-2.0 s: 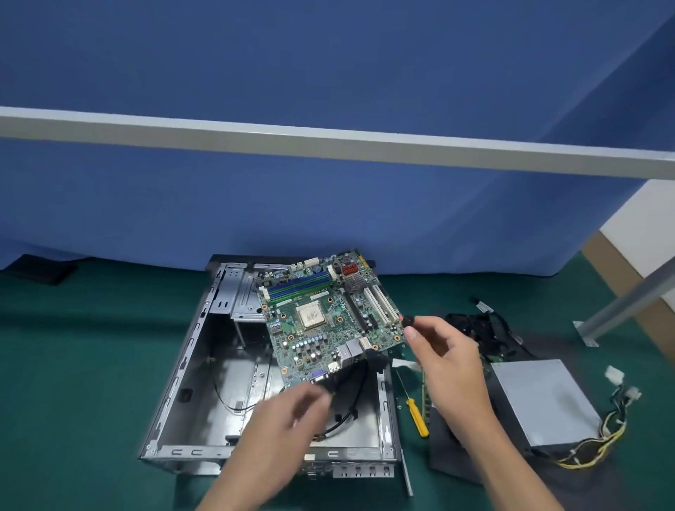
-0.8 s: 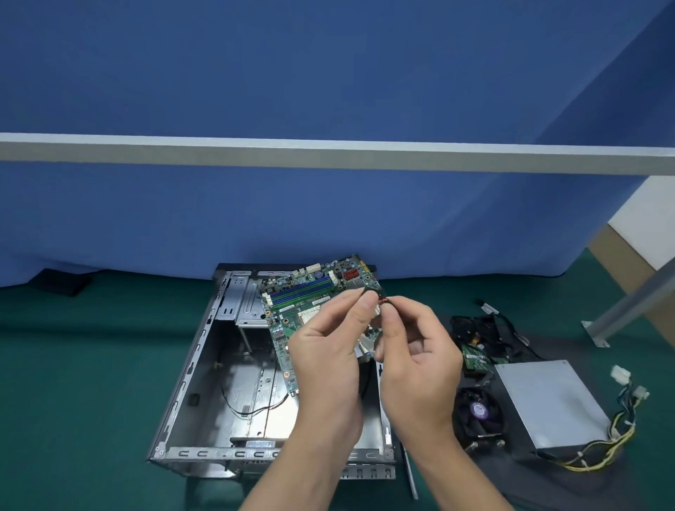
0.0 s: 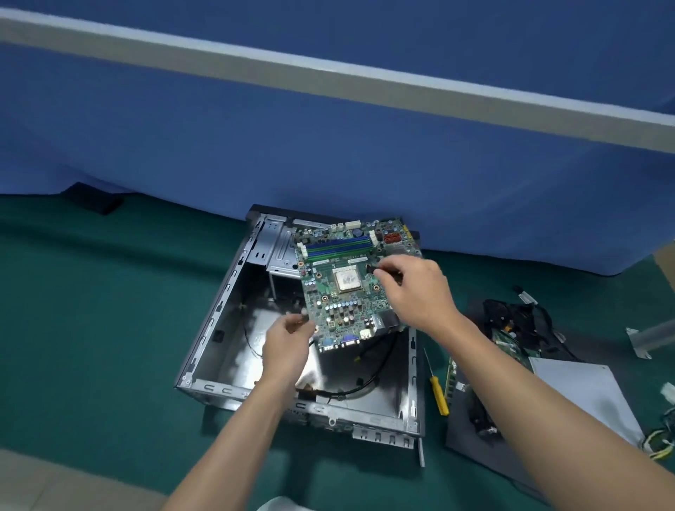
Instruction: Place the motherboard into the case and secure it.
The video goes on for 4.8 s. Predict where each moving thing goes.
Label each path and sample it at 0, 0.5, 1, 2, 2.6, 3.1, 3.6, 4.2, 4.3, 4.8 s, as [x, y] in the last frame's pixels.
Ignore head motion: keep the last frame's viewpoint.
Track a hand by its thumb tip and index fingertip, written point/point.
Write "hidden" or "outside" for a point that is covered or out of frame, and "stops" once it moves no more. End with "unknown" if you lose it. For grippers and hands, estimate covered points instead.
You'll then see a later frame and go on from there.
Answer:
green motherboard: [358, 281] [353, 282] [337, 288] [329, 292] stops
short black cable with plug: [374, 270] [364, 285] hidden hidden hidden hidden hidden hidden hidden hidden
left hand: [311, 318]/[307, 316] [318, 332]/[322, 332] [312, 329]/[319, 333] [312, 329]/[319, 334] [311, 330]/[316, 333] [311, 331]/[318, 335] [312, 330]/[317, 334] [312, 328]/[323, 329] stops
right hand: [377, 269]/[374, 267] [353, 319]/[352, 328] [345, 322]/[354, 327] [338, 326]/[346, 328] [335, 323]/[342, 320] [324, 331]/[341, 325] [327, 328]/[341, 326] [337, 327]/[345, 324] [335, 328]/[344, 327] [338, 329]/[346, 334]

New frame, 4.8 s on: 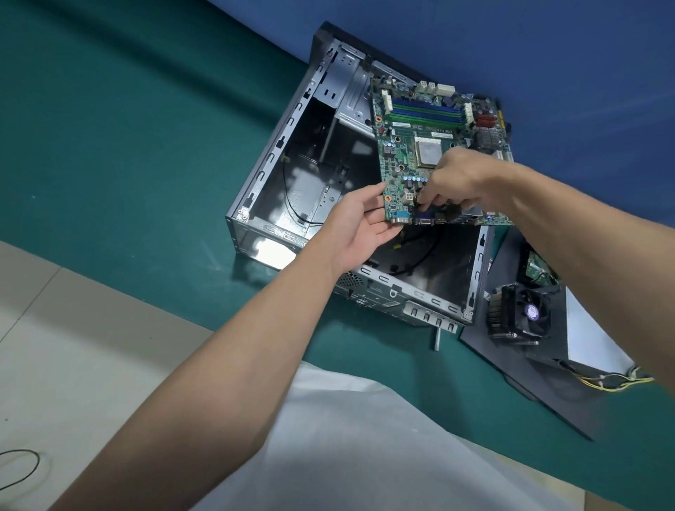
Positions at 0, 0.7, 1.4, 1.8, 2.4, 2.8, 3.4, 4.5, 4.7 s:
green motherboard: [444, 153] [444, 153] [443, 153] [442, 153] [443, 154] [442, 154] [441, 154] [452, 159] [459, 160]
right hand: [421, 203]/[428, 210] [418, 205]/[425, 210] [420, 194]/[429, 196] [415, 198]/[426, 199] [413, 198]/[425, 201] [411, 202]/[425, 206] [412, 206]/[421, 207] [457, 228]/[447, 193] [463, 220]/[452, 195]

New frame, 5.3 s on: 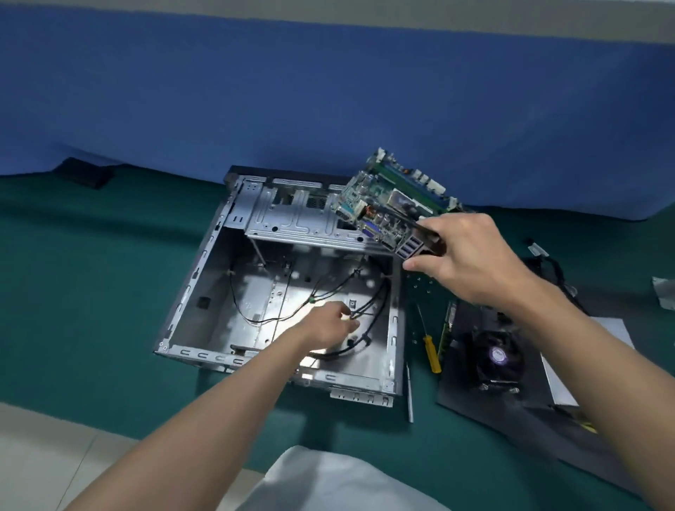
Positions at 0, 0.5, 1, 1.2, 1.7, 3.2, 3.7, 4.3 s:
green motherboard: [401, 205] [434, 241] [433, 240] [430, 229] [348, 254] [314, 285] [320, 300] [326, 296]
short black cable with plug: [406, 217] [441, 253] [441, 254] [438, 244] [371, 249] hidden hidden hidden
bundle of black case cables: [361, 321] [369, 311] [354, 296] [350, 291] [281, 227] [329, 239] [309, 276] [320, 299]
left hand: [358, 320]/[350, 313] [369, 319]/[360, 301] [337, 309]/[332, 304] [333, 305]/[331, 299] [274, 237]/[287, 240] [320, 235]/[327, 229] [294, 278]/[304, 273] [300, 326]/[301, 283]
right hand: [399, 259]/[420, 231] [435, 293]/[455, 258] [434, 297]/[453, 265] [435, 290]/[454, 254] [390, 311]/[398, 281] [310, 315]/[318, 302] [339, 330]/[322, 311] [323, 342]/[322, 342]

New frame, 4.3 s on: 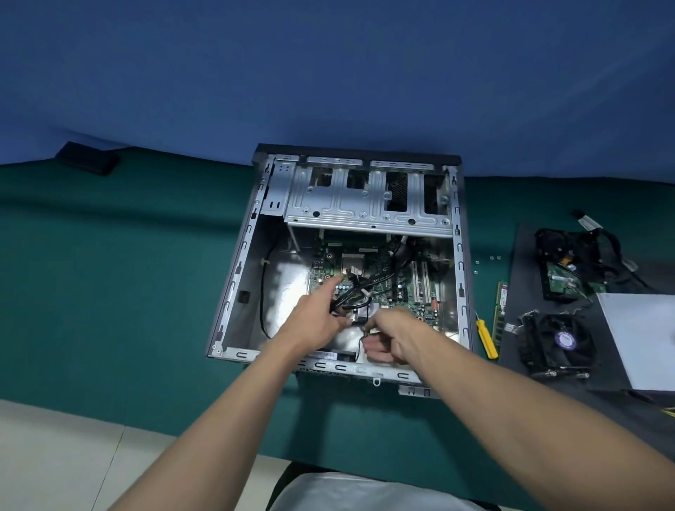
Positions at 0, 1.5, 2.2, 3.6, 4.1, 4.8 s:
green motherboard: [374, 284] [374, 294] [377, 302] [372, 310] stops
bundle of black case cables: [364, 287] [357, 292] [359, 294] [362, 329] stops
left hand: [350, 319]/[344, 271] [339, 309]/[342, 290] [342, 307]/[342, 291] [250, 267]/[232, 217] stops
right hand: [371, 332]/[369, 332] [376, 343]/[381, 349] [363, 364]/[370, 371] [340, 263]/[342, 274] [346, 262]/[350, 271] [351, 259]/[368, 263]

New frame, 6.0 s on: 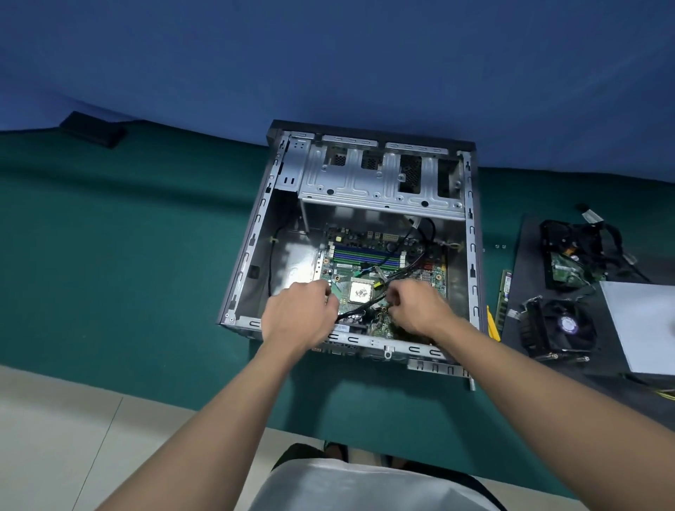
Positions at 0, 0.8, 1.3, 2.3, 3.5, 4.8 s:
bundle of black case cables: [380, 295] [383, 285] [373, 300] [370, 303] [402, 278] [402, 278]
left hand: [328, 289]/[327, 292] [360, 320]/[355, 324] [371, 303]/[341, 314] [352, 269]/[352, 285] [304, 288]/[309, 291] [307, 287]/[311, 289]
right hand: [393, 311]/[385, 302] [405, 281]/[408, 292] [393, 291]/[377, 281] [388, 260]/[382, 253] [325, 310]/[324, 312] [320, 303]/[329, 300]

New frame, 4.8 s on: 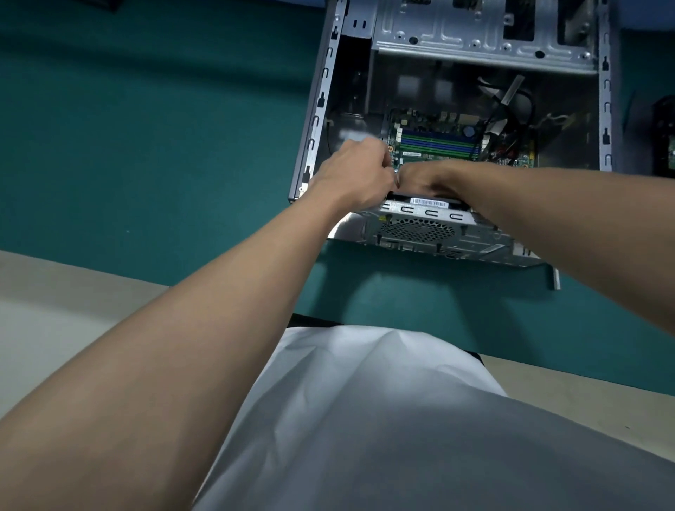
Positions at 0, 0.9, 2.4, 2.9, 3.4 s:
left hand: [387, 166]/[389, 170] [389, 167]/[389, 169] [419, 201]/[395, 203] [410, 209]/[382, 216] [404, 215]/[381, 220]
right hand: [387, 197]/[393, 196] [401, 194]/[397, 183] outside [580, 207]/[568, 208] [572, 208]/[564, 202]

